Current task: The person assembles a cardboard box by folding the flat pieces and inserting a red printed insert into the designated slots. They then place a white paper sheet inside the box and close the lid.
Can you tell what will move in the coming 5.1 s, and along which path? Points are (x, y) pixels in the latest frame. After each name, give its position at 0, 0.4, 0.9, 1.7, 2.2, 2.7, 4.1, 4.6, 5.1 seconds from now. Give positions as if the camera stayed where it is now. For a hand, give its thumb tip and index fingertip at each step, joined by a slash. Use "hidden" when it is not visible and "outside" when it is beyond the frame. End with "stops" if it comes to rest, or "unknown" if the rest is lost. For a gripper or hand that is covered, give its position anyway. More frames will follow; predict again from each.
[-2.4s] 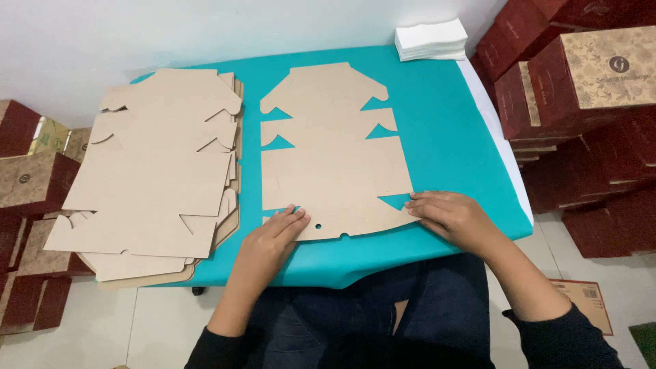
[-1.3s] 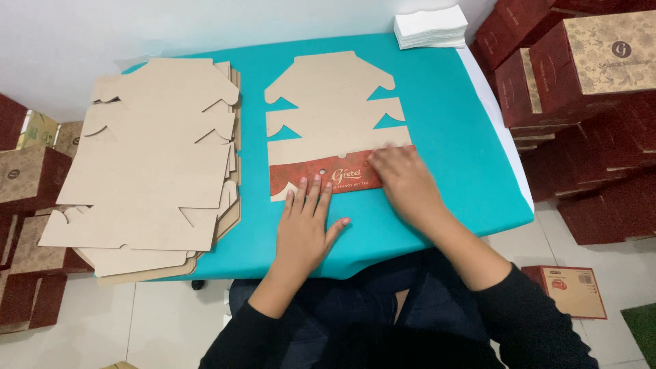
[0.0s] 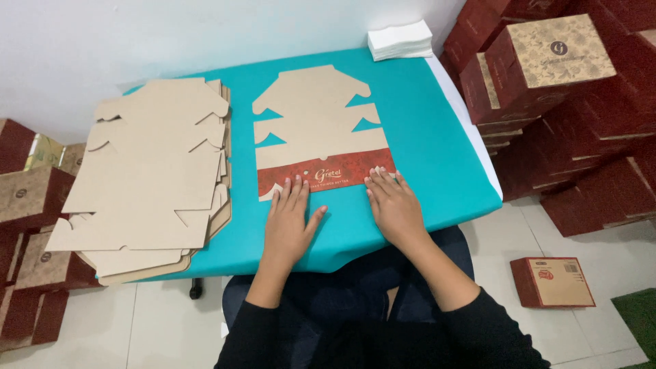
red and tan cardboard box blank: (320, 138) (316, 135) (316, 156) (323, 142) (320, 143) (319, 142) (317, 131) (321, 121) (334, 129)
left hand: (328, 208)/(308, 183) (298, 194)/(282, 164) (295, 215)/(287, 211) (323, 176)/(312, 146) (310, 173)/(305, 152) (310, 173)/(305, 153) (261, 148)/(232, 122) (283, 154)/(225, 126) (287, 163)/(238, 119)
right hand: (367, 191)/(364, 179) (375, 189)/(400, 152) (390, 195)/(385, 185) (362, 123)/(368, 97) (320, 188)/(311, 172) (342, 189)/(334, 173) (373, 159)/(375, 144) (389, 118)/(382, 111) (399, 114)/(395, 114)

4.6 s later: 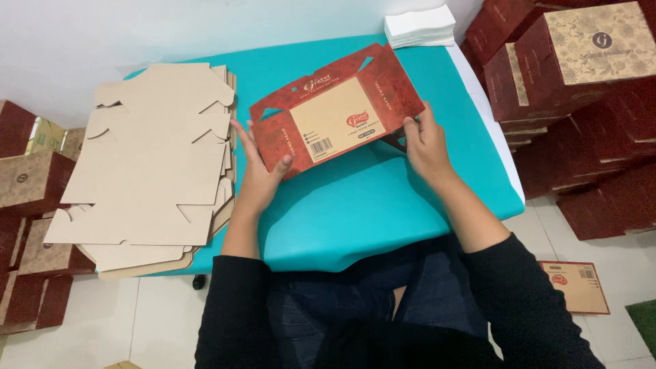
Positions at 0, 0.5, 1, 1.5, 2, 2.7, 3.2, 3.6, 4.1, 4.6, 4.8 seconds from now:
red and tan cardboard box blank: (335, 118) (348, 126) (341, 129) (338, 125) (342, 126) (342, 127) (343, 126) (346, 121) (351, 132) (352, 118) (370, 119)
left hand: (293, 153)/(231, 120) (296, 162)/(245, 113) (298, 152)/(260, 114) (297, 157)/(279, 123) (339, 201)/(321, 170) (340, 212)/(321, 178) (306, 191)/(265, 147) (308, 186)/(279, 142) (284, 130)/(265, 119) (283, 55)/(282, 51) (261, 71)/(266, 71)
right hand: (409, 117)/(401, 109) (419, 112)/(415, 111) (391, 111)/(393, 107) (347, 155)/(341, 136) (343, 188)/(330, 170) (360, 195)/(350, 181) (401, 191)/(417, 155) (421, 153)/(424, 149) (414, 161)/(411, 149) (412, 172)/(410, 155) (426, 167)/(417, 153)

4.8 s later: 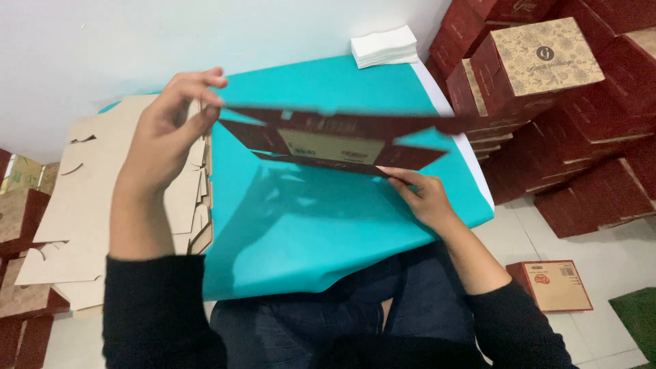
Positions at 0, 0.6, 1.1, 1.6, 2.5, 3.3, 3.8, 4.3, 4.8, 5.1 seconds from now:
red and tan cardboard box blank: (330, 141) (328, 181) (321, 172) (318, 160) (317, 165) (314, 159) (322, 159) (328, 156) stops
left hand: (214, 107)/(218, 107) (265, 225)/(241, 194) (231, 223)/(243, 196) (239, 232)/(248, 218) (244, 210)/(242, 205) (262, 210)/(258, 204) (261, 209)/(260, 204) (273, 218)/(269, 203) (276, 220)/(275, 209) (285, 219)/(278, 207)
right hand: (393, 182)/(383, 168) (373, 207)/(367, 198) (348, 217)/(355, 195) (301, 199)/(301, 193) (272, 216)/(275, 212) (325, 176)/(313, 173) (337, 201)/(331, 192) (331, 190)/(333, 173) (326, 191)/(316, 185) (304, 214)/(287, 203)

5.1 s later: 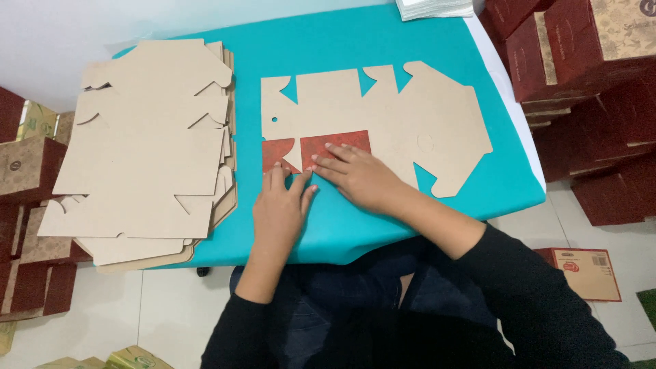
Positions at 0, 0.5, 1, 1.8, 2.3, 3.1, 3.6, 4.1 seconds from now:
left hand: (316, 186)/(308, 173) (321, 185)/(306, 171) (326, 183)/(304, 172) (375, 157)/(363, 147) (372, 159)/(363, 146) (371, 160)/(372, 151) (381, 165)/(371, 160) (382, 167)/(373, 161)
right hand: (335, 182)/(317, 169) (355, 179)/(349, 164) (404, 171)/(385, 159) (419, 163)/(407, 153) (428, 157)/(410, 145) (403, 145)/(412, 143) (395, 160)/(389, 159) (422, 148)/(417, 151)

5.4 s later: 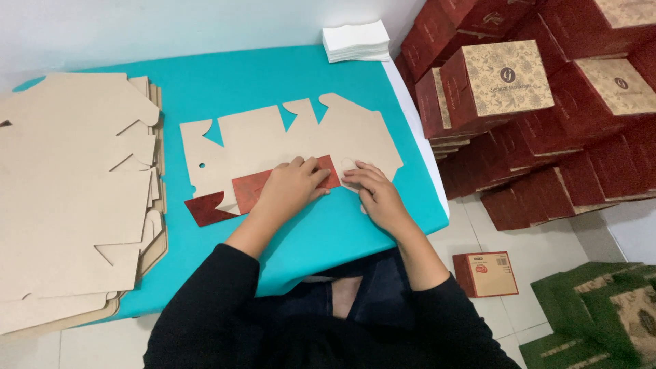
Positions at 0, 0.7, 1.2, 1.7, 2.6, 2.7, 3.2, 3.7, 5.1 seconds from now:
red and tan cardboard box blank: (291, 149) (295, 146) (295, 144) (295, 146) (295, 146) (294, 147) (293, 146) (287, 158) (273, 150)
left hand: (325, 192)/(323, 173) (322, 188)/(320, 187) (330, 195)/(336, 182) (341, 201)/(341, 187) (346, 207)/(342, 186) (345, 206)/(343, 186) (350, 222)/(348, 187) (299, 241)/(266, 198) (259, 239)/(259, 228)
right hand: (361, 187)/(341, 179) (375, 198)/(374, 181) (370, 173)/(374, 168) (365, 168)/(367, 161) (402, 177)/(394, 174) (399, 177)/(393, 176) (347, 162)/(344, 148) (313, 235)/(305, 206) (289, 230)/(282, 225)

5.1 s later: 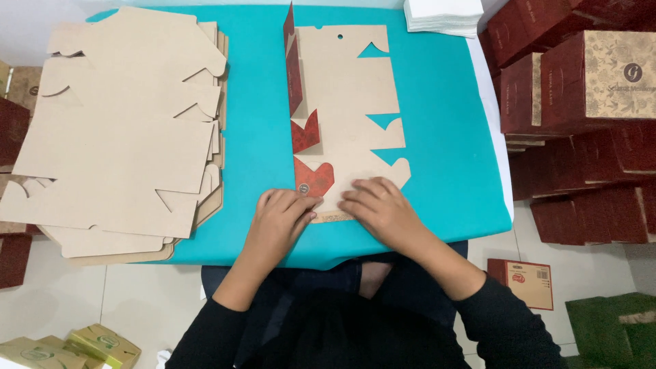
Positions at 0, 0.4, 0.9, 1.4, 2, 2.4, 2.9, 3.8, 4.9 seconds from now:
red and tan cardboard box blank: (345, 123) (346, 124) (347, 125) (362, 163) (375, 126) (374, 122) (376, 121) (373, 123) (386, 118)
left hand: (316, 213)/(317, 202) (315, 213)/(317, 201) (326, 223)/(328, 218) (267, 224)/(263, 201) (281, 174)/(269, 126) (279, 171)/(279, 150) (280, 147)/(275, 139) (277, 150)/(274, 138) (330, 151)/(325, 146)
right hand: (348, 210)/(342, 204) (356, 227)/(344, 216) (388, 203)/(377, 201) (349, 202)/(350, 163) (334, 143)/(358, 117) (330, 161)/(328, 153) (323, 147)/(329, 148) (329, 157)/(320, 151) (368, 161)/(364, 148)

